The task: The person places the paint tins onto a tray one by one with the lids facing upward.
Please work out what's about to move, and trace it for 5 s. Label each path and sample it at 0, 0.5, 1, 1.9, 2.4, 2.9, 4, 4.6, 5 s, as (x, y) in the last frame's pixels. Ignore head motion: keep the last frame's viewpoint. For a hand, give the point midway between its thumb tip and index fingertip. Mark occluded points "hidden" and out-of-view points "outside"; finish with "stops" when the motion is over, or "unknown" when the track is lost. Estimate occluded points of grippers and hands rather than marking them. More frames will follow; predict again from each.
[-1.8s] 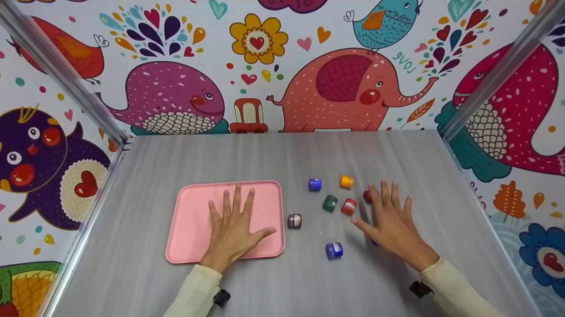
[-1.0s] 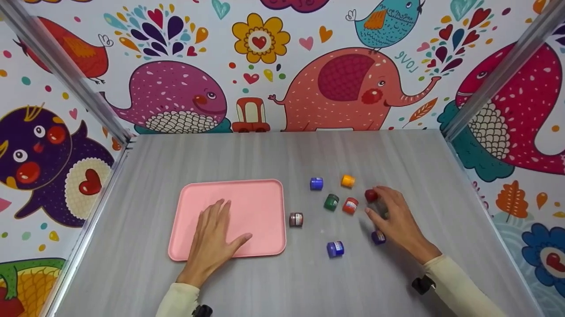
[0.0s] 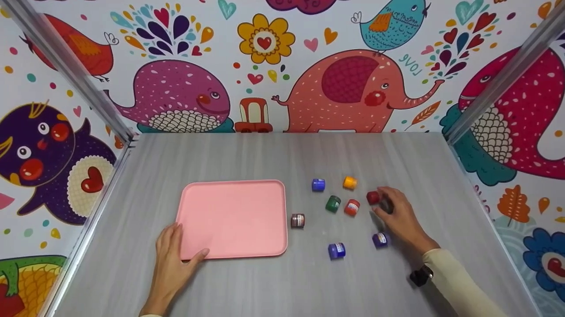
dark red paint tin: (373, 197) (373, 197) (374, 198) (377, 201) (367, 201) (358, 201) (327, 208) (313, 211) (303, 213)
right hand: (375, 202) (376, 202) (376, 202) (376, 205) (365, 205) (354, 207) (322, 214) (309, 217) (299, 219)

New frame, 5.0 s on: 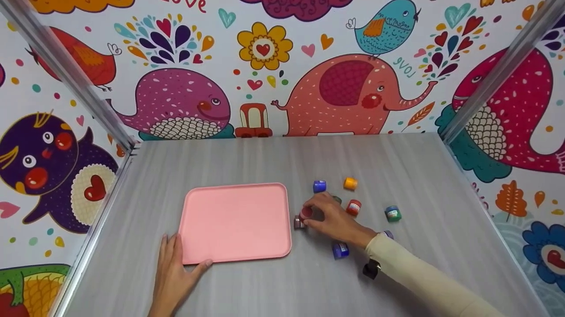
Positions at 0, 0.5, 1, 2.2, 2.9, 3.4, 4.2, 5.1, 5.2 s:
dark red paint tin: (306, 213) (293, 217) (281, 220) (236, 233) (216, 239) stops
right hand: (302, 220) (289, 223) (276, 227) (233, 240) (215, 246) (208, 248) (222, 239) (268, 234) (273, 233)

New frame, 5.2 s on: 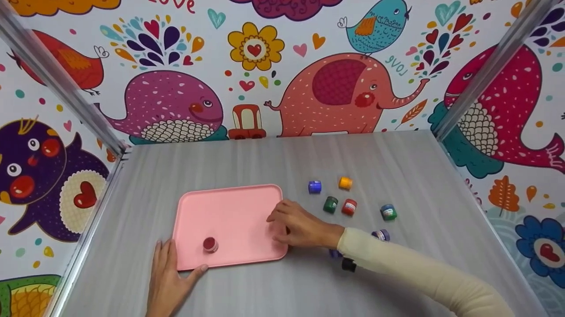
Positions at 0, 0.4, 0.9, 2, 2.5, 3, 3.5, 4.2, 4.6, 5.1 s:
brown paint tin: (296, 223) (296, 223) (297, 223) (297, 219) (289, 219) (276, 223) (258, 224) (238, 225) (229, 225) (221, 228)
right hand: (269, 235) (286, 233) (292, 229) (295, 225) (285, 226) (272, 230) (255, 231) (235, 232) (227, 232) (218, 235)

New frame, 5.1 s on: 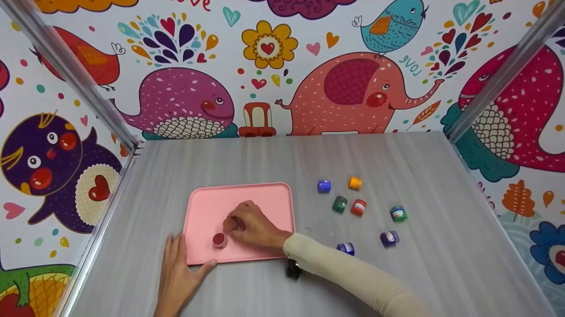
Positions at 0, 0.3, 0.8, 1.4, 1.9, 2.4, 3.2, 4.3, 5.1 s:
bright blue paint tin: (324, 186) (324, 186) (324, 186) (324, 186) (324, 186) (324, 186) (324, 187) (313, 190) (296, 196)
right hand: (228, 231) (228, 230) (242, 222) (272, 209) (297, 196) (315, 191) (320, 191) (310, 195) (292, 202)

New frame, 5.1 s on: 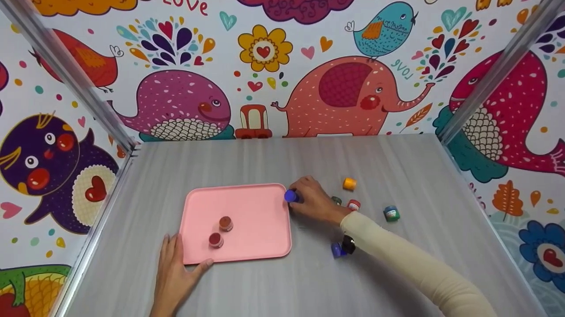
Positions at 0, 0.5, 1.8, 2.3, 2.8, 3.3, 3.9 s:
bright blue paint tin: (291, 196) (285, 196) (263, 203) (252, 202) (243, 204) (237, 208) (237, 208)
right hand: (287, 202) (281, 203) (260, 210) (250, 209) (241, 211) (235, 213) (236, 213)

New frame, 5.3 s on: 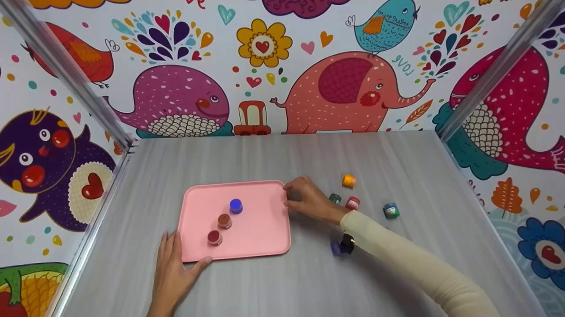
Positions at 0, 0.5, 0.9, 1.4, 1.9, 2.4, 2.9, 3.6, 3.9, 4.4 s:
right hand: (284, 201) (299, 206) (311, 214) (319, 225) (327, 239) (329, 250) stops

